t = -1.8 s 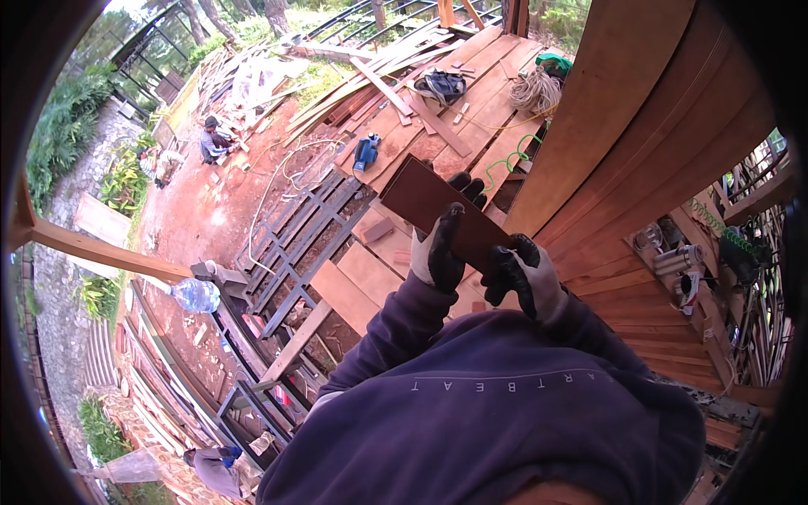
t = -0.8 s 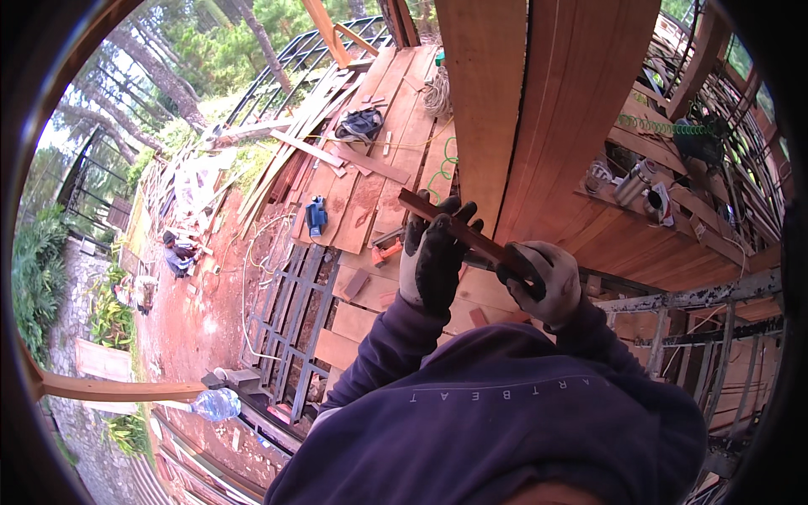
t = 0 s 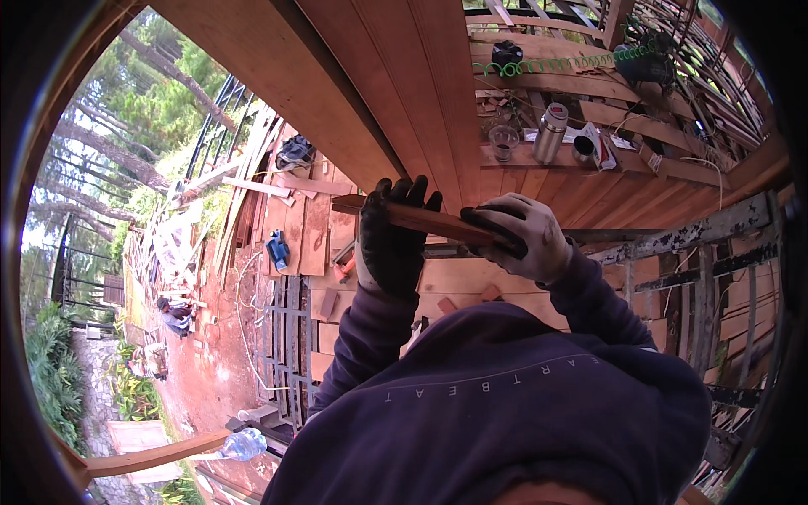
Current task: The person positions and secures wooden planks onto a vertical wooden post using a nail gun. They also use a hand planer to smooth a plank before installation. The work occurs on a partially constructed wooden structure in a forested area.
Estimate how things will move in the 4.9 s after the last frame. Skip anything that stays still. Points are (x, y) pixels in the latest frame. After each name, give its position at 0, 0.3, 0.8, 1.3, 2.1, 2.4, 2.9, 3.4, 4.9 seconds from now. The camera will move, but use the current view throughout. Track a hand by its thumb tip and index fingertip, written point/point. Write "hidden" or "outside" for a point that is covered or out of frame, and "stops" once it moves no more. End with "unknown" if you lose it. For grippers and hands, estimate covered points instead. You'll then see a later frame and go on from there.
short reddish-brown wooden plank: (423, 221) (422, 203) (388, 122) (358, 105) hidden hidden hidden hidden hidden
left hand: (369, 203)/(387, 181) (368, 187)/(383, 163) (349, 133)/(355, 116) (332, 121)/(339, 106) unknown
right hand: (485, 252)/(473, 208) (482, 238)/(468, 193) (476, 144)/(462, 108) (424, 144)/(405, 64) unknown

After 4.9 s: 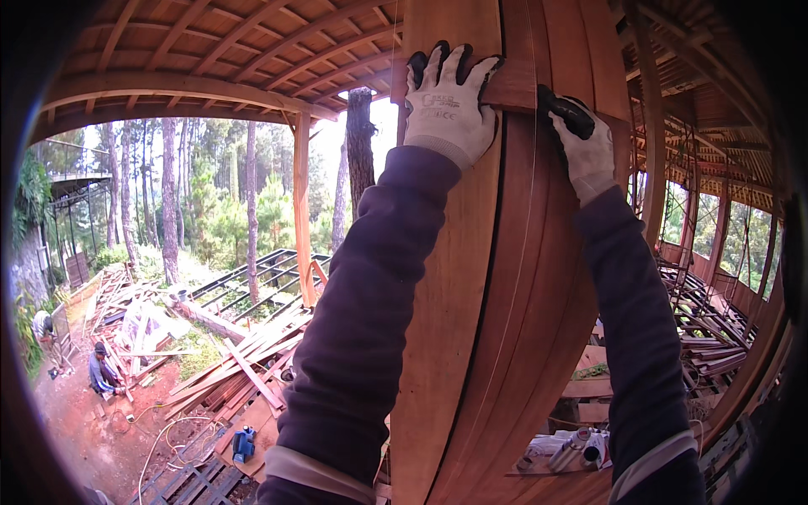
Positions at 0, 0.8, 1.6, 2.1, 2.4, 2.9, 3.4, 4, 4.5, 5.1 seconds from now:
short reddish-brown wooden plank: (477, 83) (477, 80) (476, 80) (472, 98) (465, 135) (490, 249) (528, 249) (562, 210) (581, 130) (491, 89)
left hand: (486, 105)/(495, 60) (485, 108)/(495, 62) (472, 104)/(487, 54) (477, 128)/(470, 65) (475, 171)/(444, 96) (493, 252)/(460, 204) (536, 275)/(525, 249) (542, 229)/(539, 208) (528, 204)/(537, 199) (489, 111)/(494, 51)
right hand: (551, 115)/(551, 100) (538, 122)/(546, 100) (556, 121)/(562, 89) (558, 121)/(562, 91) (561, 116)/(571, 92) (536, 322)/(552, 262) (567, 322)/(601, 241) (596, 278)/(625, 190) (612, 173)/(627, 109) (528, 118)/(527, 52)

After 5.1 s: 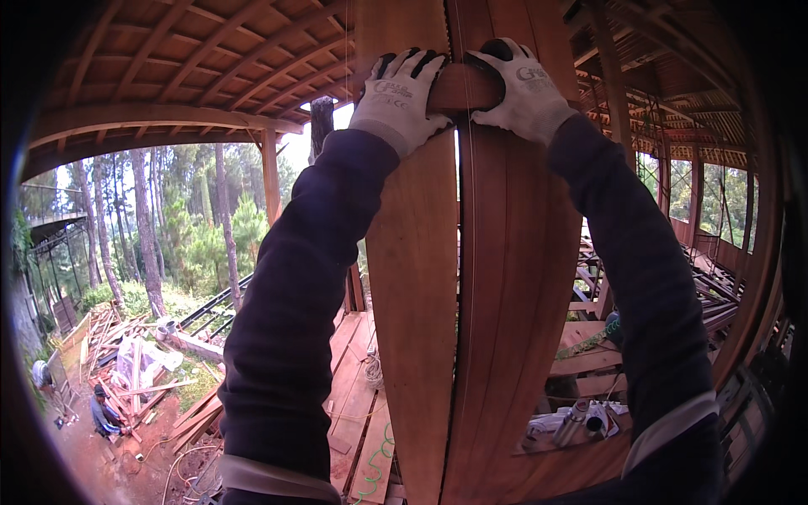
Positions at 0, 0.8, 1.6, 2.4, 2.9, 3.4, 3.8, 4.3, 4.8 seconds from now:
short reddish-brown wooden plank: (442, 88) (429, 83) (424, 83) (422, 82) (421, 84) (425, 80) stops
left hand: (442, 110)/(440, 53) (425, 105)/(430, 52) (469, 109)/(457, 54) (460, 105)/(452, 50) (453, 103)/(450, 51) (448, 104)/(448, 51) unknown
right hand: (480, 111)/(474, 49) (499, 112)/(502, 91) (498, 113)/(499, 89) (498, 110)/(499, 86) (499, 111)/(500, 94) (496, 114)/(495, 93) (494, 115)/(490, 95) (494, 115)/(487, 90) (506, 106)/(506, 75)

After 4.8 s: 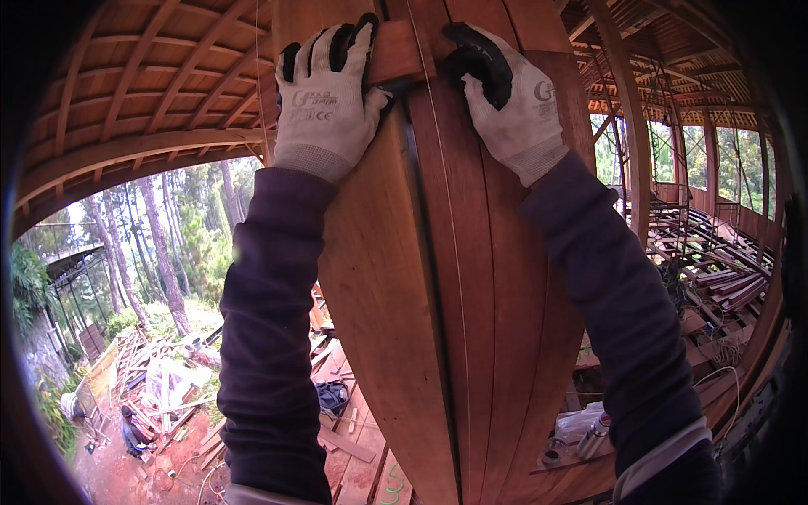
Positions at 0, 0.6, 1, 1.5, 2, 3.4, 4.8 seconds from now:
left hand: (379, 88)/(370, 23) (376, 86)/(373, 23) (366, 89)/(366, 23) (357, 91)/(356, 24) (338, 89)/(329, 32) (380, 93)/(363, 22) (393, 86)/(374, 22)
right hand: (469, 73)/(459, 32) (466, 74)/(462, 30) (466, 73)/(466, 28) (457, 71)/(465, 25) (448, 70)/(461, 22) (470, 71)/(470, 25) (480, 76)/(481, 31)

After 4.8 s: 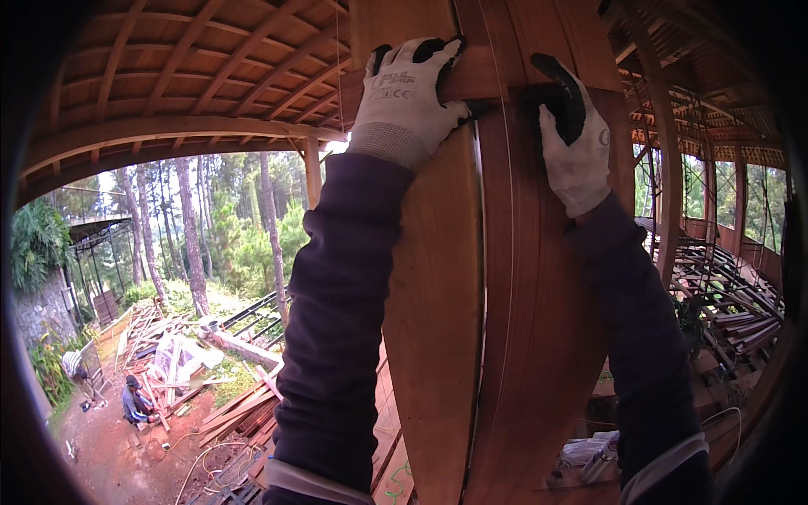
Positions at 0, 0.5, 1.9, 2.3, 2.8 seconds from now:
short reddish-brown wooden plank: (436, 78) (441, 76) outside outside hidden
left hand: (465, 105)/(452, 41) (449, 109)/(446, 42) outside unknown
right hand: (544, 107)/(549, 65) (531, 110)/(538, 68) outside outside outside

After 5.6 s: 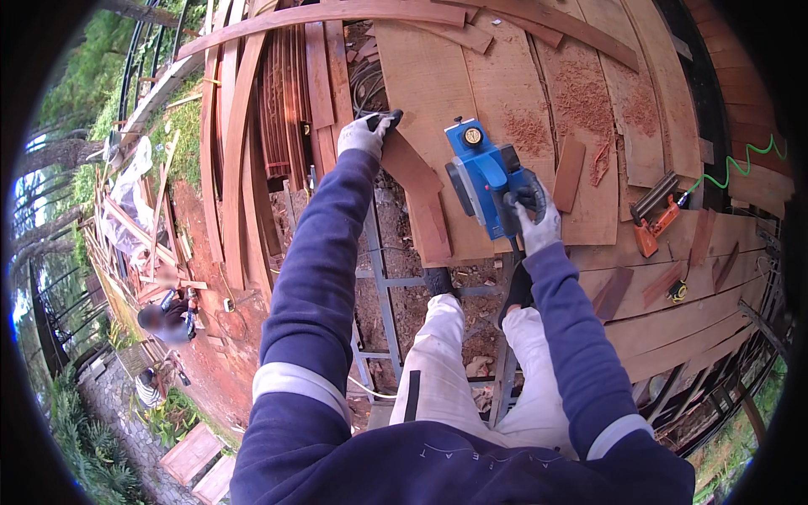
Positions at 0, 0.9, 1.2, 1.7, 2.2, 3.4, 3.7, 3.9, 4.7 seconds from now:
short reddish-brown wooden plank: (409, 162) (451, 150) stops
short reddish-brown wooden plank: (429, 225) (422, 201) (385, 179) (412, 113) (429, 101) (443, 116) stops
blue electric hand planer: (486, 181) (530, 206) (535, 201) (531, 208) (511, 236) (474, 225) (473, 224) (470, 215) (465, 194)
left hand: (391, 119)/(385, 121) (439, 239)/(398, 219) (392, 210)/(354, 186) (388, 144)/(386, 99) (400, 100)/(411, 84) (421, 95)/(419, 73) (424, 97)/(421, 73) (425, 98)/(422, 74) (426, 100)/(429, 74)
right hand: (515, 203)/(533, 175) (530, 227)/(554, 204) (531, 228)/(554, 201) (529, 242)/(550, 207) (510, 271)/(525, 241) (467, 271)/(479, 242) (465, 265)/(477, 241) (462, 257)/(474, 233) (457, 237)/(469, 211)

